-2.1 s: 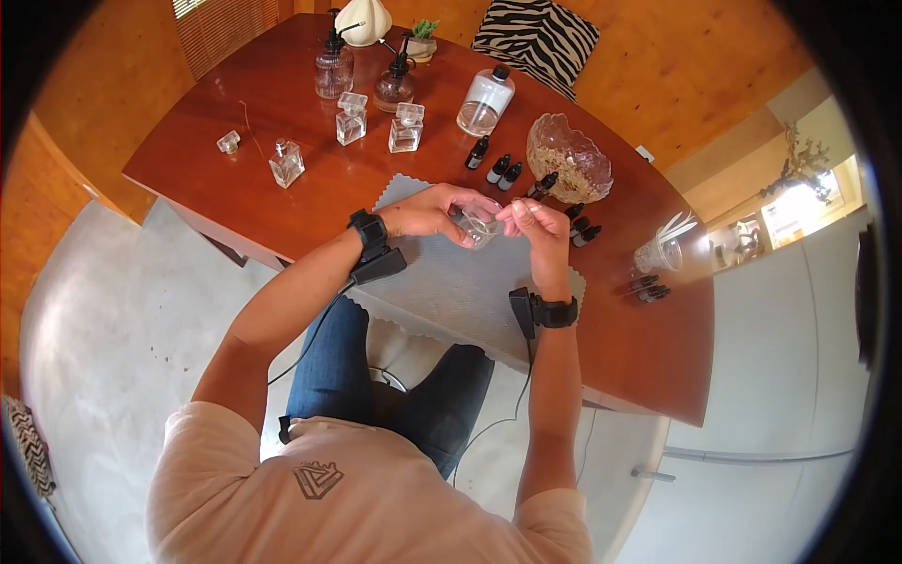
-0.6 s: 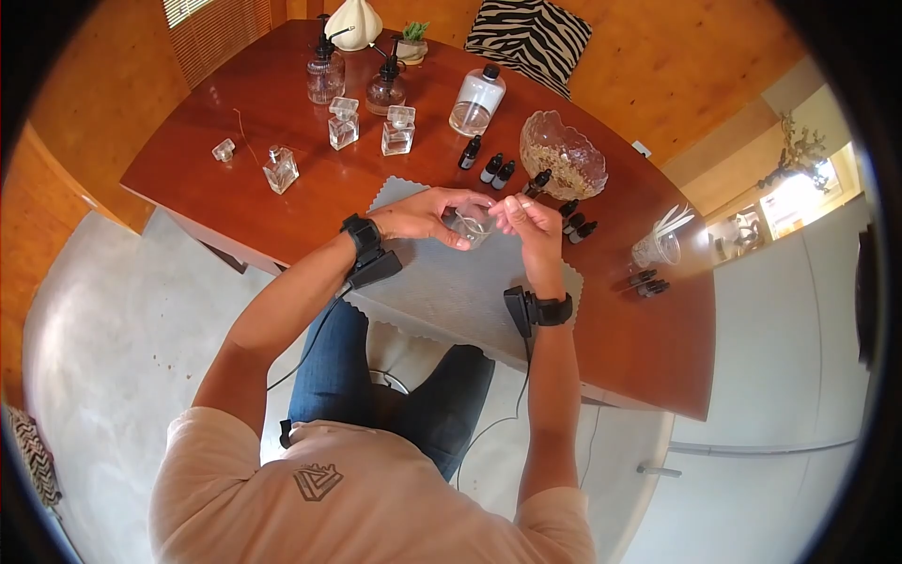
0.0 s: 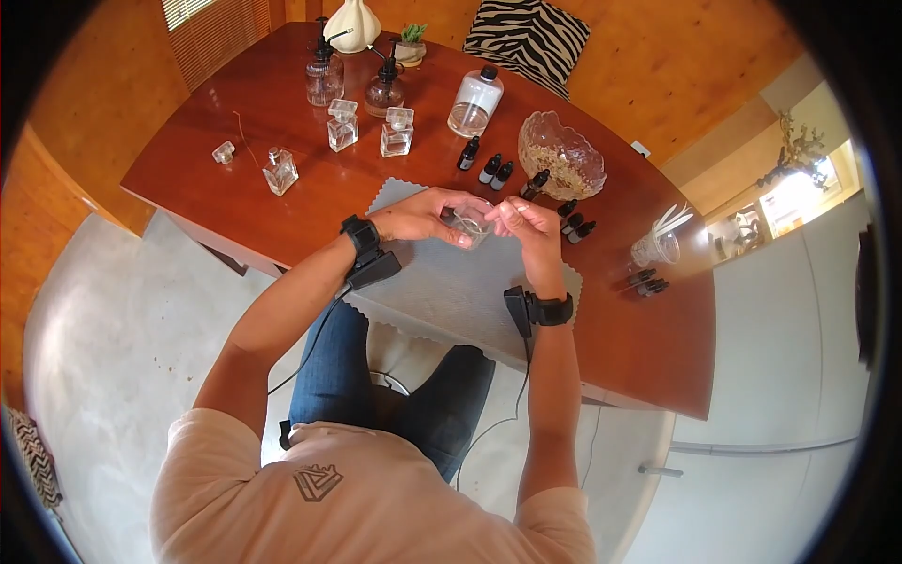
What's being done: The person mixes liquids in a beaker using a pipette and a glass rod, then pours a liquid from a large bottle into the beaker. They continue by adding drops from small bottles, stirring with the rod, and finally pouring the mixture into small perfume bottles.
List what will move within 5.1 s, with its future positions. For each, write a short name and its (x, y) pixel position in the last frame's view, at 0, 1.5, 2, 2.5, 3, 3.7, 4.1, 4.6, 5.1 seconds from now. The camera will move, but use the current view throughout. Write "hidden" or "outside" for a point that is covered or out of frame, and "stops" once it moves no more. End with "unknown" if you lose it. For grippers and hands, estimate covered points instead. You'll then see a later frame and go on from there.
thin glass stirring rod: (490, 214) (496, 213) (502, 211) stops

